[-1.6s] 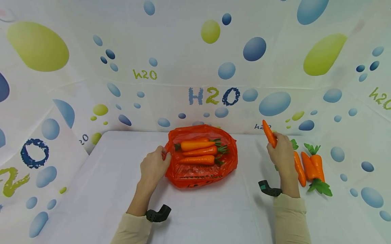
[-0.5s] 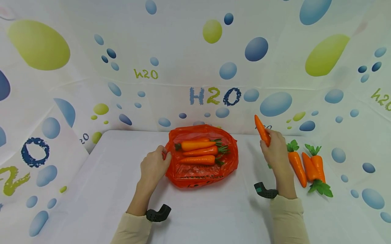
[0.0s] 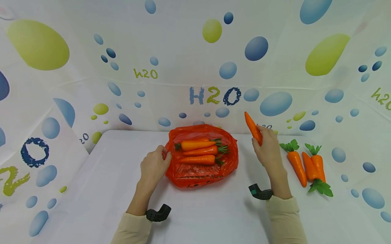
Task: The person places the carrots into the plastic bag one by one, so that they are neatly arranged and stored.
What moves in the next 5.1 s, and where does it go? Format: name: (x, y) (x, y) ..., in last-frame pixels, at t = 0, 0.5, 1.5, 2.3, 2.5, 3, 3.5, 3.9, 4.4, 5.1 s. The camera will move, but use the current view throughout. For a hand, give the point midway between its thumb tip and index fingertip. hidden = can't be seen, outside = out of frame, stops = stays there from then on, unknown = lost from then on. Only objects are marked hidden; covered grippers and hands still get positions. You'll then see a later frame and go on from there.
orange carrot with green leaves: (254, 129) (245, 128) (222, 132) (202, 140) (198, 144) (191, 153) (191, 157) (192, 161) (196, 167) (196, 168)
right hand: (251, 133) (242, 132) (219, 137) (203, 146) (199, 149) (192, 155) (191, 159) (192, 163) (194, 166) (197, 169)

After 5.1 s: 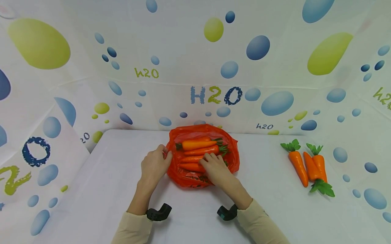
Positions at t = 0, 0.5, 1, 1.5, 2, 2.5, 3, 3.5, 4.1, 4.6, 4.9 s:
right hand: (198, 168) (197, 169) (198, 168) (198, 168) (197, 168) (198, 169) (198, 169) (197, 169) (197, 170) (198, 169) (204, 162)

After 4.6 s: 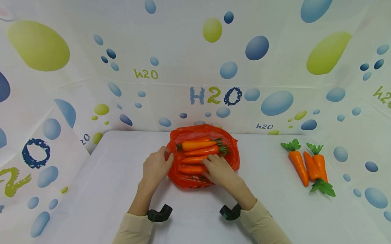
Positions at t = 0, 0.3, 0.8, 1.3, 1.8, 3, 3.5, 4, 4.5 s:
right hand: (198, 169) (204, 162) (215, 152) (229, 144) (246, 138) (278, 141) (287, 145) (292, 149) (292, 153)

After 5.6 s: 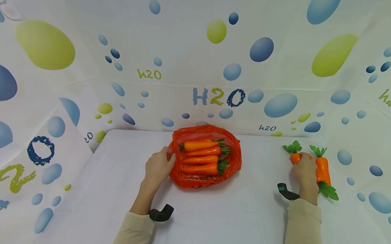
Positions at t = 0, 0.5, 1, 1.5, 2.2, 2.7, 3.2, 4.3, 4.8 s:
orange carrot with green leaves: (300, 167) (300, 167) (300, 164) (298, 160) (295, 155) (292, 151) (289, 147) (278, 139) (270, 137)
right hand: (295, 160) (295, 160) (292, 155) (291, 154) (288, 148) (285, 145) (282, 141) (272, 134) (263, 133)

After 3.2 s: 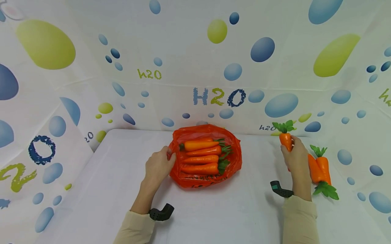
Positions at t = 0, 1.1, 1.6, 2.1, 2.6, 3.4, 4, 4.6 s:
orange carrot with green leaves: (289, 147) (278, 139) (270, 137) (260, 136) (250, 136) (232, 139) (217, 143) (209, 146)
right hand: (283, 141) (273, 134) (263, 133) (253, 132) (243, 133) (226, 137) (212, 143) (204, 146)

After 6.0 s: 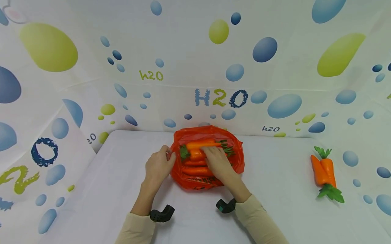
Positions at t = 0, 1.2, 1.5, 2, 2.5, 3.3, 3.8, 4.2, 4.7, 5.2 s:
right hand: (198, 154) (203, 149) (207, 146) (217, 139) (230, 134) (251, 130) (265, 129) (278, 129) (297, 133) (310, 138)

